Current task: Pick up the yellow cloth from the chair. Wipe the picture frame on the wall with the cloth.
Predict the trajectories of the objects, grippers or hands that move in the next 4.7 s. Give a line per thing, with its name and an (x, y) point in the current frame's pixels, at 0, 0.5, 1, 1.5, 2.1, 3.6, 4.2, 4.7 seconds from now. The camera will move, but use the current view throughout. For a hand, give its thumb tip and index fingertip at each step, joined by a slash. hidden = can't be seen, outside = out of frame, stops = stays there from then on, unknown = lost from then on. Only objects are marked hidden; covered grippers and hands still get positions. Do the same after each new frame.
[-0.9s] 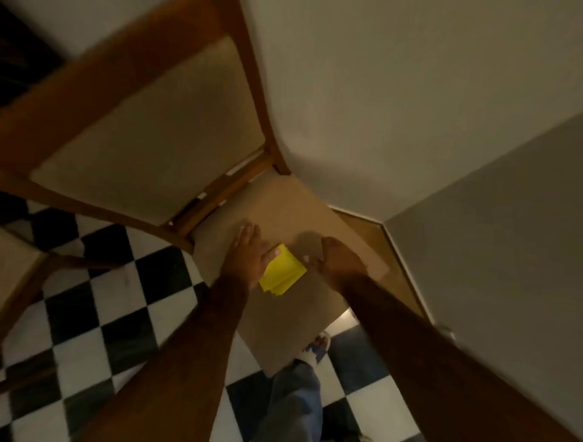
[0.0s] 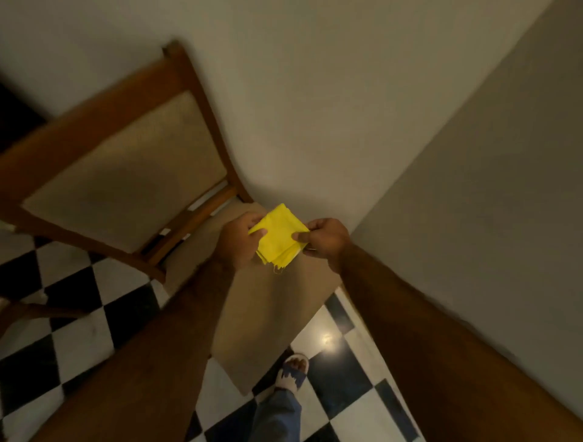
left hand: (264, 229)/(262, 219) outside unknown

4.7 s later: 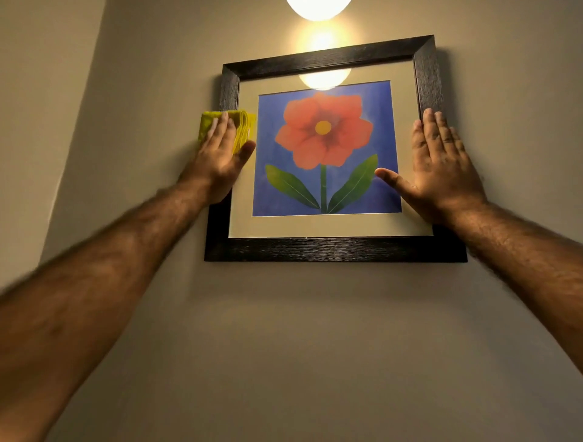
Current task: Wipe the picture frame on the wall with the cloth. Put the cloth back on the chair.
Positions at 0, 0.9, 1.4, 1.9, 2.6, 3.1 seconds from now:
folded yellow cloth: (227, 135) (223, 187) (221, 185) (219, 185) (124, 242) outside
left hand: (251, 140)/(228, 119) (207, 175)/(220, 161) (217, 177)/(204, 168) (212, 172)/(198, 162) (99, 229)/(97, 223) outside
right hand: (381, 168)/(426, 117) (383, 167)/(426, 117) (384, 166)/(414, 119) (352, 160)/(386, 117) (134, 254)/(154, 254) outside

